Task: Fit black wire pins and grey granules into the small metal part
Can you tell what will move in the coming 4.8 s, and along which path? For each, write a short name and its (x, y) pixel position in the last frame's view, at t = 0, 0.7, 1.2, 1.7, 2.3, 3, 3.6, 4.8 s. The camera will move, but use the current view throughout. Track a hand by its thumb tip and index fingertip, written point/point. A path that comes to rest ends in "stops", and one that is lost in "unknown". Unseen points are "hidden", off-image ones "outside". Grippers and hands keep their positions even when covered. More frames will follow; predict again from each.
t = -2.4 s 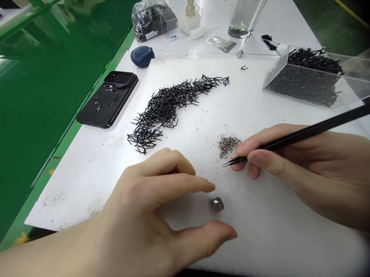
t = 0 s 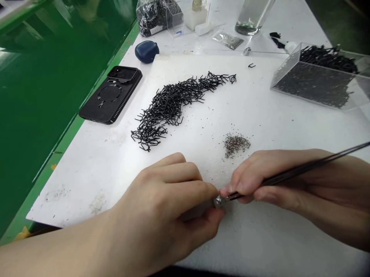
small silver metal part: (219, 202) (219, 202) (219, 202) (220, 202) (214, 197) (215, 196) (214, 197) (212, 196)
black tweezers: (301, 169) (298, 171) (301, 172) (300, 169) (297, 171) (304, 169) (297, 176) (280, 168)
left hand: (215, 201)/(221, 204) (215, 199)/(221, 202) (216, 199)/(220, 202) (212, 201)/(214, 206) (204, 195)/(209, 203) (210, 195)/(203, 211) (212, 197)/(209, 209) (204, 192)/(209, 199)
right hand: (245, 200)/(234, 195) (249, 197)/(241, 197) (252, 202)/(243, 202) (249, 194)/(241, 190) (237, 186)/(227, 180) (247, 197)/(240, 195) (245, 200)/(234, 193) (230, 177)/(221, 170)

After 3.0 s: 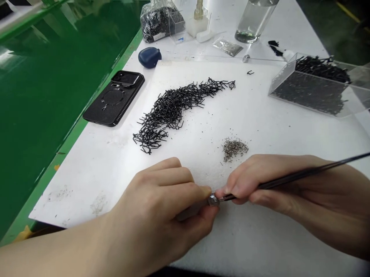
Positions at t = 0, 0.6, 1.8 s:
black tweezers: (296, 175) (290, 181) (275, 174)
left hand: (208, 198)/(201, 214) (210, 200)/(207, 211) (202, 195)/(207, 202)
right hand: (243, 201)/(236, 198) (242, 204)/(231, 196) (227, 181)/(220, 174)

